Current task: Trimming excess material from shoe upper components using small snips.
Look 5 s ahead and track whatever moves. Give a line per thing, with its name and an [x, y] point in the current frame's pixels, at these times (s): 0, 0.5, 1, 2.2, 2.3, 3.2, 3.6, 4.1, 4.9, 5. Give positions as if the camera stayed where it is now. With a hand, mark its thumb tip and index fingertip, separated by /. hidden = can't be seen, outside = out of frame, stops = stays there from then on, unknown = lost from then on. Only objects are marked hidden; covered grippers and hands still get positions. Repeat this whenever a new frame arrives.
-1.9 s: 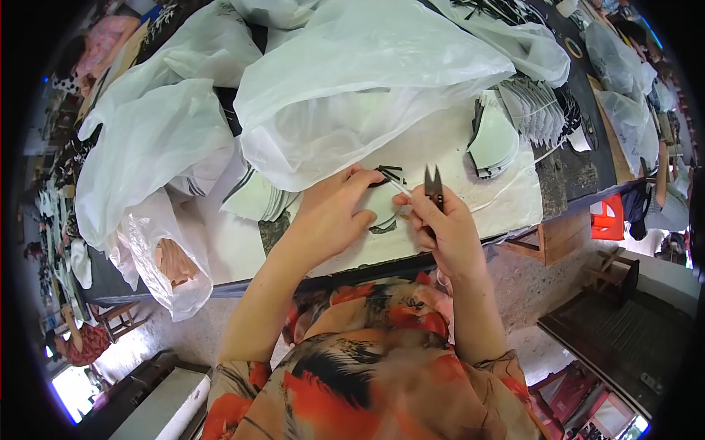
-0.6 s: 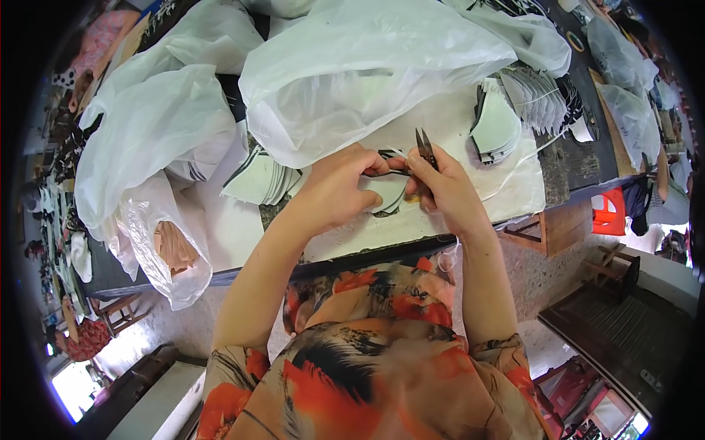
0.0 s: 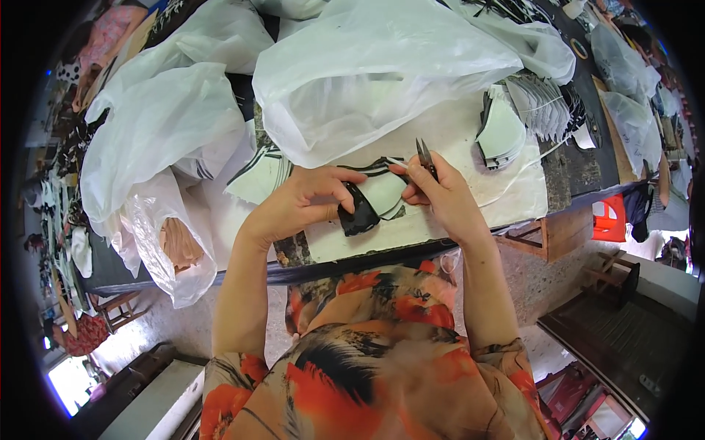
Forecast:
small black thread snips: [426, 162] [454, 162] [415, 183] [357, 220] [358, 220] [355, 218] [370, 212] [371, 213] [389, 207] [389, 206]
pale shoe piece with black trim: [357, 212] [325, 240] [361, 229] [345, 238] [345, 238] [344, 241] [354, 241] [357, 239] [365, 238] [366, 238]
thin white tape strip: [504, 190] [511, 183] [503, 195] [466, 184] [466, 184] [464, 184] [467, 180] [473, 178] [485, 174] [486, 175]
left hand: [339, 213]/[349, 209] [312, 247]/[318, 239] [357, 231]/[357, 212] [354, 270]/[356, 251] [353, 270]/[356, 250] [342, 261]/[343, 247] [344, 260]/[344, 241] [352, 256]/[347, 230] [352, 246]/[346, 228] [351, 246]/[347, 228]
right hand: [412, 162]/[406, 169] [436, 158]/[425, 165] [397, 196]/[395, 196] [350, 225]/[357, 223] [350, 225]/[358, 224] [348, 224]/[357, 222] [361, 217]/[371, 212] [365, 217]/[376, 213] [380, 213]/[393, 211] [380, 213]/[392, 209]

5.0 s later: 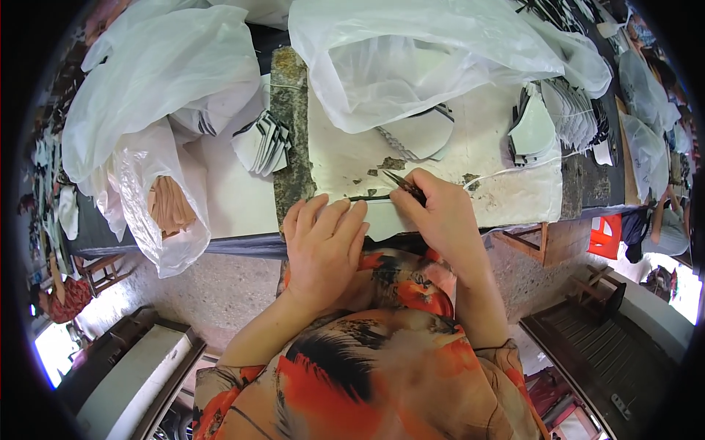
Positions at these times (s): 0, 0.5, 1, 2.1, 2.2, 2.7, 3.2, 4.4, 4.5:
small black thread snips: [407, 187] [415, 186] [421, 189] [425, 197] [426, 202] [432, 204] hidden hidden hidden
pale shoe piece with black trim: [379, 218] [385, 218] [392, 217] [385, 222] [381, 227] [390, 236] [376, 240] [396, 239] [396, 239]
left hand: [361, 225]/[360, 205] [359, 230]/[370, 205] [364, 237]/[381, 204] [381, 237]/[369, 201] [381, 237]/[368, 205] [387, 234]/[380, 221] [379, 231]/[385, 224] [400, 225]/[408, 213] [400, 224]/[408, 213]
right hand: [397, 193]/[409, 190] [403, 196]/[415, 190] [412, 196]/[421, 188] [408, 213]/[414, 197] [406, 218]/[411, 202] [414, 216]/[411, 203] [434, 224]/[421, 206] [414, 219]/[413, 208] [414, 219]/[413, 208]

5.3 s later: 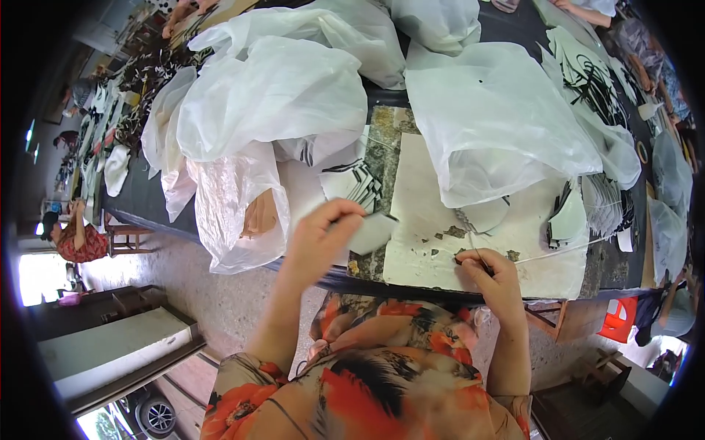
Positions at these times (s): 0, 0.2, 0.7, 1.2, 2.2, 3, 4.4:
small black thread snips: [484, 266] [484, 262] [483, 263] [481, 266] [502, 258] [504, 268] [480, 270]
pale shoe piece with black trim: [369, 232] [341, 190] [350, 188] [382, 185] [368, 189] stops
stack of pale black-trimmed shoe pieces: [485, 213] [485, 213] [485, 213] [485, 213] [472, 243] [472, 244] [461, 242]
thin white tape strip: [545, 256] [546, 256] [547, 257] [548, 257] [549, 256] [557, 267] [546, 266]
left hand: [357, 220]/[360, 215] [327, 180]/[332, 175] [365, 221]/[354, 150] [391, 216]/[381, 152] [443, 250]/[454, 221] [451, 250]/[465, 226] [446, 248]/[451, 223]
right hand: [467, 266]/[462, 258] [467, 262]/[463, 257] [466, 262]/[462, 257] [463, 264]/[460, 257] [490, 256]/[489, 239] [487, 264]/[484, 247] [460, 272]/[469, 235]

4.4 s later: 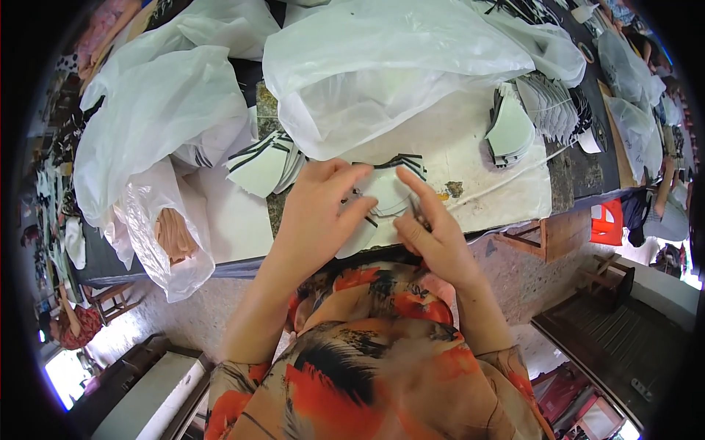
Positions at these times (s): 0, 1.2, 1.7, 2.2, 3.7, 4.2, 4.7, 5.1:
small black thread snips: [419, 213] [434, 191] [433, 192] [444, 171] [452, 155] [485, 170] [471, 219] [446, 221]
pale shoe piece with black trim: hidden hidden hidden [396, 187] [383, 202] [380, 227] [398, 196] [401, 187]
stack of pale black-trimmed shoe pieces: [387, 189] [401, 169] [381, 182] [400, 197] [414, 189] [429, 158] stops
thin white tape strip: [497, 188] [468, 177] [471, 168] [489, 169] [503, 174] [546, 161] [504, 169] [490, 179]
left hand: [369, 202]/[367, 172] [395, 198]/[393, 186] [296, 129]/[293, 118] [392, 199]/[379, 170] [362, 213]/[357, 209] [355, 246]/[350, 246] [390, 186]/[389, 166] [443, 231]/[430, 218]
right hand: [395, 222]/[396, 179] [418, 190]/[421, 182] [416, 188]/[420, 181] [427, 171]/[429, 170] [429, 164]/[432, 174] [462, 165]/[472, 140] [442, 232]/[456, 158] [423, 234]/[430, 160]

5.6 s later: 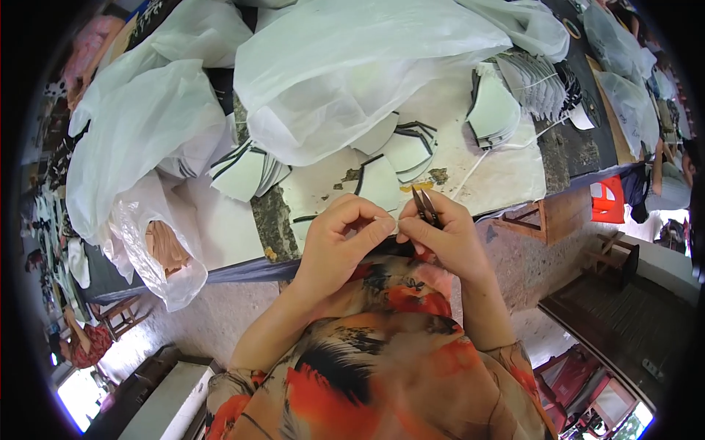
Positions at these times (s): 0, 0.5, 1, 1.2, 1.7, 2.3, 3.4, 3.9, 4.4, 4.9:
small black thread snips: [425, 208] [365, 288] [384, 209] [343, 220] [332, 220] [331, 217] [352, 212] [369, 212] [375, 208] [377, 205]
pale shoe piece with black trim: [305, 228] [329, 226] [337, 234] [326, 234] [314, 230] [316, 241] [335, 238] [344, 235] stops
thin white tape strip: [474, 170] [430, 233] [465, 176] [454, 191] [454, 188] [457, 188] [466, 182] [477, 174] [484, 171] [486, 169]
left hand: [386, 225]/[383, 222] [338, 253]/[337, 236] [342, 262]/[342, 245] [338, 265]/[336, 244] [337, 263]/[340, 250] [334, 258]/[330, 246] [337, 254]/[327, 226] [341, 251]/[332, 226] [341, 251]/[346, 226] [343, 256]/[355, 222]
right hand: [396, 228]/[400, 218] [348, 296]/[350, 288] [364, 204]/[370, 200] [333, 226]/[342, 221] [327, 226]/[338, 221] [327, 223]/[338, 219] [351, 218]/[356, 207] [369, 218]/[375, 209] [376, 214]/[382, 205] [375, 213]/[384, 206]

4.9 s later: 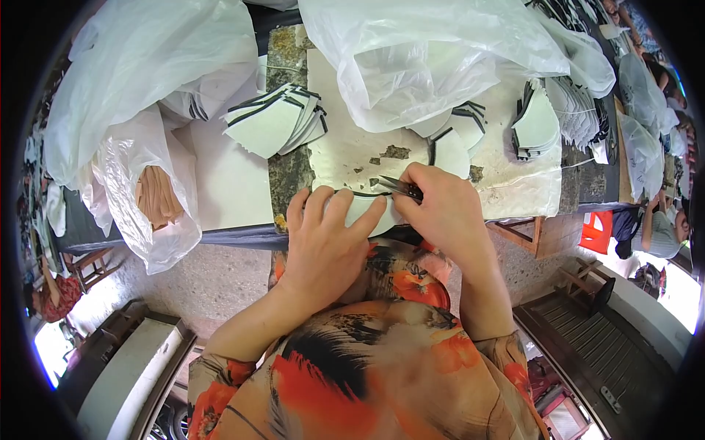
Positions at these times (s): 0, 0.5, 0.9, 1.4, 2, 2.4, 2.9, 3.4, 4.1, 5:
small black thread snips: [403, 188] [410, 198] [405, 205] [402, 216] [380, 204] [381, 201] [383, 197] [433, 186] [466, 197] [537, 198]
pale shoe piece with black trim: [370, 213] [371, 219] [368, 227] [355, 239] [357, 228] [364, 234] [371, 231] [378, 218] [272, 123] [272, 123]
thin white tape strip: [520, 178] [515, 185] [518, 189] [520, 174] [522, 177] [523, 171] [519, 168] [523, 167] [544, 158] [532, 153]
left hand: [357, 235]/[379, 202] [356, 235]/[360, 189] [368, 231]/[370, 200] [353, 215]/[355, 212] [354, 208]/[353, 198] [358, 206]/[363, 199] [367, 207]/[372, 198] [333, 176]/[356, 184] [239, 115]/[233, 110] [385, 121]/[372, 96]
right hand: [401, 196]/[409, 190] [404, 210]/[412, 187] [394, 216]/[399, 205] [407, 224]/[408, 206] [391, 214]/[395, 209] [380, 216]/[397, 199] [386, 206]/[395, 196] [405, 194]/[409, 196] [451, 195]/[442, 188] [528, 190]/[522, 183]

